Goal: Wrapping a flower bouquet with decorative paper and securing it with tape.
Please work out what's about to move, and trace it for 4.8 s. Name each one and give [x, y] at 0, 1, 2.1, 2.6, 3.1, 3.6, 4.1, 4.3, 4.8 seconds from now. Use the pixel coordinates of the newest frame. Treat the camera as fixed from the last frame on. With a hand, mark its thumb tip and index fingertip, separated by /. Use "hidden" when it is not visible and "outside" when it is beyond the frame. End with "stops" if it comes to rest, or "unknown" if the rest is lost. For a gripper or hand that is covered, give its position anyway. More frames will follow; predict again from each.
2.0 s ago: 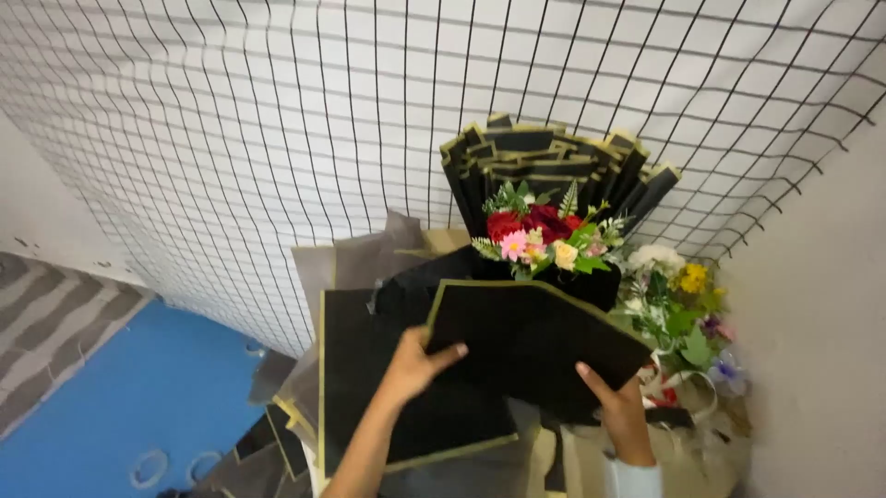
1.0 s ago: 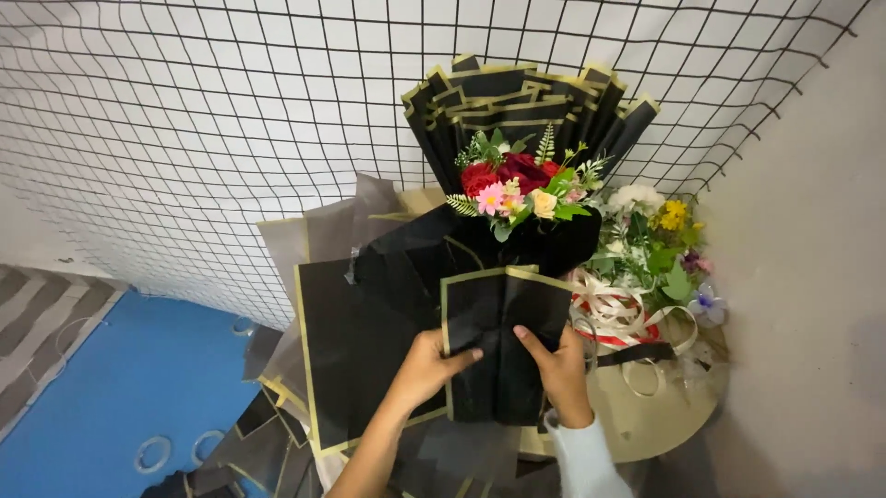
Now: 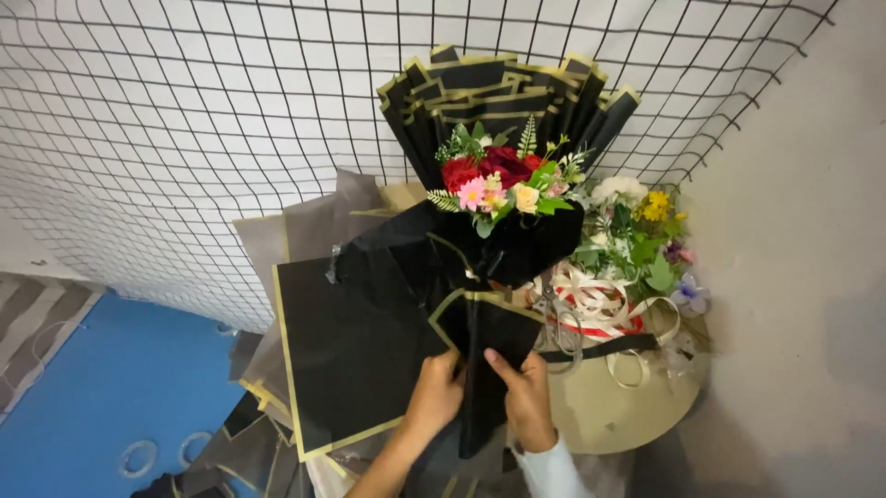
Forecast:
black wrapping sheet with gold border: [485, 357] [614, 334] [567, 287] [572, 255] [556, 276] [548, 240] stops
flower bouquet in black and gold wrap: [498, 173] [500, 173] [489, 172] [481, 160] [462, 214] [462, 235] [450, 232] [452, 234] [457, 191]
folded plain black paper: [537, 242] [537, 241] [527, 228] [511, 226] [490, 260] [523, 270] [562, 281] [637, 288] [739, 267]
left hand: [466, 368]/[462, 382] [509, 311]/[517, 292] [493, 264]/[491, 258] [485, 244]/[442, 220] [463, 290]/[414, 276] [461, 311]/[462, 294] [451, 326]/[467, 296] [452, 326]/[468, 295] [507, 334]/[512, 315]
right hand: [489, 352]/[523, 374] [605, 338]/[613, 316] [564, 276]/[564, 266] [547, 256]/[551, 257] [563, 291]/[557, 279] [505, 305]/[527, 317] [557, 306]/[564, 314] [626, 311]/[628, 304] [717, 302]/[740, 274]

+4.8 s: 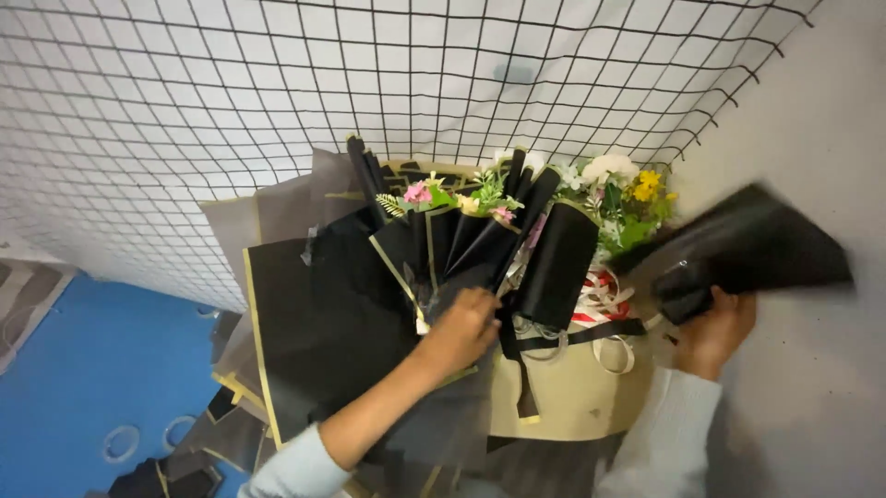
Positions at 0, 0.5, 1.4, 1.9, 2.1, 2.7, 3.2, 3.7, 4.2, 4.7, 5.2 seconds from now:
black wrapping sheet with gold border: [556, 266] [601, 259] [489, 203] [506, 164] [497, 174] [522, 167] [531, 185] [548, 186] [557, 187] [541, 188] [536, 200]
folded plain black paper: [734, 256] [676, 282] stops
left hand: [495, 325]/[500, 306] [550, 275]/[536, 241] [471, 249]/[446, 198] [500, 270]/[407, 208] [481, 257]/[418, 211] [486, 262]/[454, 226] [466, 249]/[459, 262] [505, 267]/[492, 228] [503, 279]/[487, 220] [476, 247]/[472, 223] [477, 245]/[464, 225]
right hand: [709, 290]/[734, 262] [604, 288]/[599, 283] [516, 251]/[544, 202] [531, 240]/[530, 225] [529, 267]/[523, 244] [512, 258]/[522, 246] [501, 265]/[514, 242] [547, 254]/[564, 224] [566, 260]/[594, 229] [528, 262]/[564, 220] [509, 264]/[510, 238]

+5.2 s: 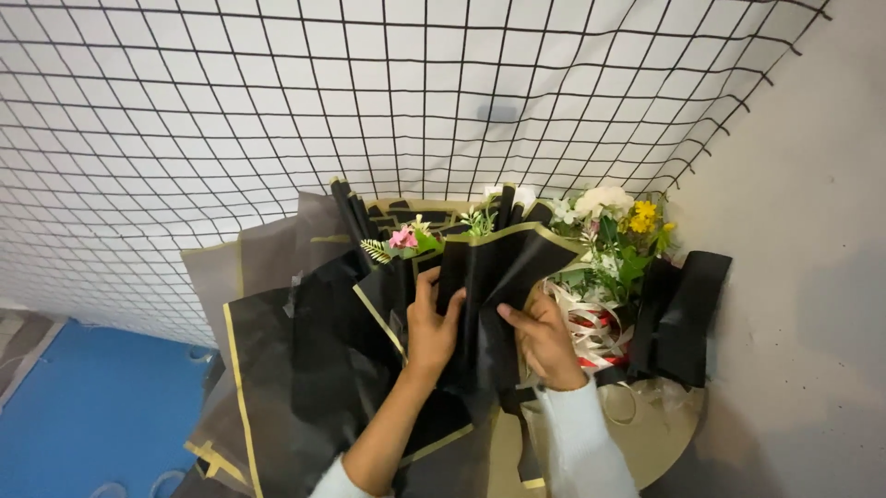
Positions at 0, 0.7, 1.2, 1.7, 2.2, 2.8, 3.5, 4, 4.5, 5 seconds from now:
black wrapping sheet with gold border: [498, 297] [511, 291] [499, 286] [496, 377] [471, 312] [454, 308] [455, 301] [457, 301] [459, 301] [465, 297]
silver scissors: hidden hidden hidden hidden hidden hidden [542, 348] [542, 348] [532, 329] [553, 342]
left hand: [465, 289]/[450, 269] [482, 313]/[475, 288] [483, 307]/[475, 304] [481, 397]/[475, 397] [458, 351]/[439, 336] [446, 355]/[461, 333] [442, 348]/[453, 330] [440, 347]/[450, 327] [451, 345]/[451, 331] [477, 337]/[474, 331]
right hand: [500, 307]/[500, 279] [513, 303]/[533, 317] [510, 300]/[514, 301] [502, 383]/[499, 374] [473, 315]/[488, 290] [471, 314]/[518, 287] [454, 339]/[453, 322] [458, 340]/[455, 323] [518, 354]/[547, 332] [550, 376]/[569, 356]

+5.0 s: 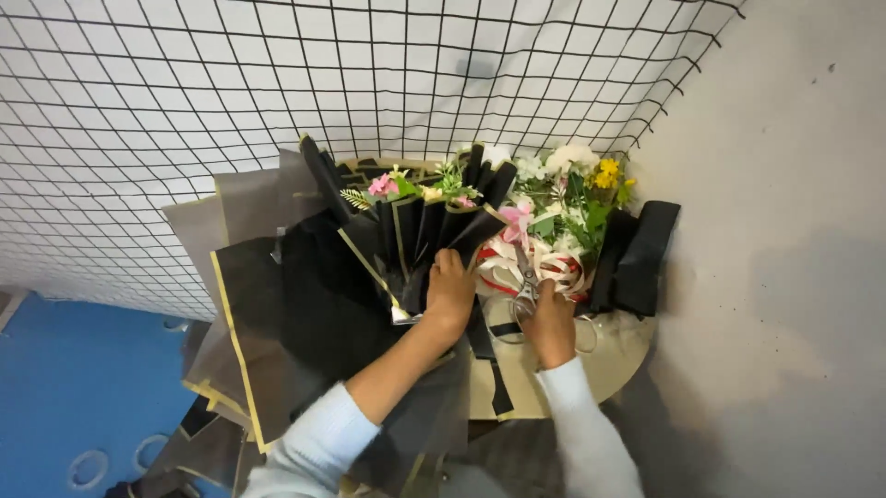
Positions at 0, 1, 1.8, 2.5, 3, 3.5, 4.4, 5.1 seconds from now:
black wrapping sheet with gold border: [446, 243] [508, 225] stops
silver scissors: [526, 281] [544, 195] [529, 239] [527, 237] [527, 238] [528, 238] [528, 233] [547, 230]
roll of tape: [523, 313] [513, 238] [497, 226] [499, 230] [500, 228] [492, 232] [483, 241] [490, 255]
left hand: [458, 279]/[454, 274] [504, 237]/[515, 230] [488, 253]/[488, 205] [483, 244]/[494, 233] [488, 239]/[496, 235] [492, 237]/[495, 233] [491, 232]/[497, 232] [488, 239]/[495, 241]
right hand: [523, 314]/[540, 295] [524, 224]/[544, 207] [484, 270]/[530, 216] [474, 266]/[522, 224] [474, 265]/[524, 223] [488, 261]/[524, 220] [484, 257]/[514, 222] [524, 233]/[528, 225]

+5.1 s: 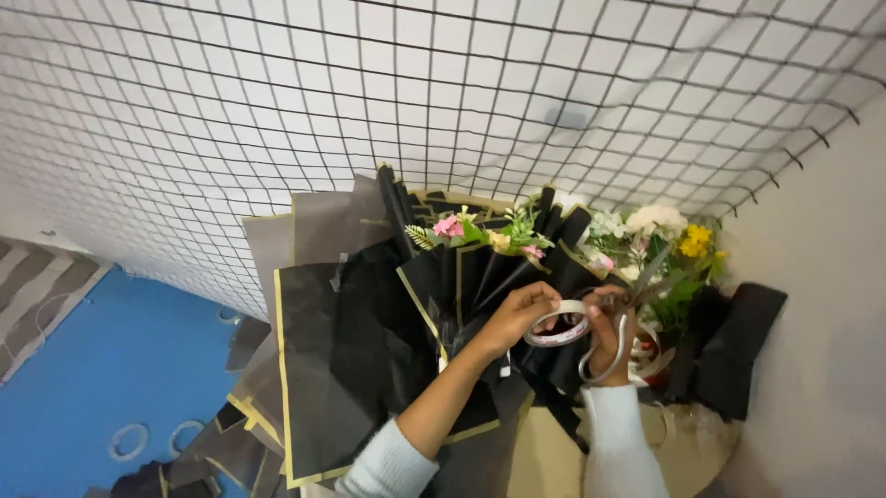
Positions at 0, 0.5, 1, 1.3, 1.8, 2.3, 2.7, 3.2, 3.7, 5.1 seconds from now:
silver scissors: [626, 304] [618, 318] [621, 320] [621, 312] [621, 311] [612, 314] [629, 307] [630, 309] [647, 313] [627, 314]
roll of tape: [558, 324] [556, 367] [542, 379] [538, 370] [538, 372] [540, 369] [565, 344] [558, 350] [552, 367] [549, 390]
left hand: [556, 303]/[564, 307] [564, 340]/[563, 350] [559, 322]/[555, 346] [550, 307]/[545, 338] [558, 307]/[546, 340] [560, 305]/[551, 332] [594, 380]/[583, 301] [590, 363]/[569, 306] [588, 357]/[569, 340] [572, 378]/[577, 340]
right hand: [597, 302]/[601, 292] [572, 341]/[585, 316] [568, 350]/[586, 331] [557, 348]/[579, 324] [560, 347]/[582, 323] [563, 336]/[578, 320] [580, 316]/[592, 302] [583, 309]/[598, 298] [595, 311]/[608, 301] [591, 306]/[605, 299]

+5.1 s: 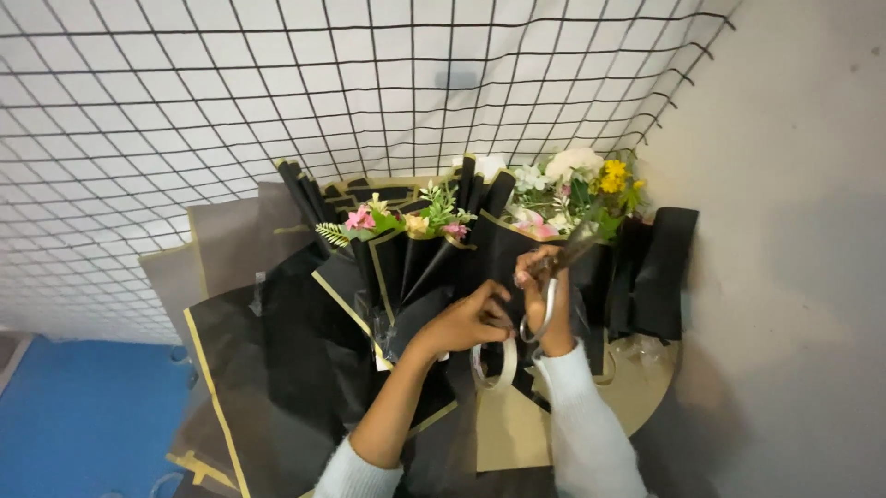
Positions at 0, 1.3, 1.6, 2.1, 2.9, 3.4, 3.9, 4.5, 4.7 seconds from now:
silver scissors: [554, 266] [543, 325] [545, 325] [543, 324] [538, 335] [543, 337] stops
roll of tape: [494, 360] [479, 354] [479, 353] [477, 353] [472, 352] [478, 354] [478, 358] [478, 353] [477, 348]
left hand: [513, 342]/[513, 303] [491, 346]/[514, 294] [492, 348]/[515, 296] [498, 323]/[508, 292] [490, 319]/[491, 269] [493, 301]/[486, 264] [493, 314]/[496, 266] [492, 322]/[500, 258] [487, 316]/[495, 252]
right hand: [520, 266]/[531, 256] [544, 360]/[535, 331] [547, 360]/[535, 325] [545, 363]/[536, 325] [533, 383]/[543, 340] [542, 382]/[553, 342] [545, 372]/[538, 323] [552, 374]/[545, 329] [553, 382]/[549, 337]

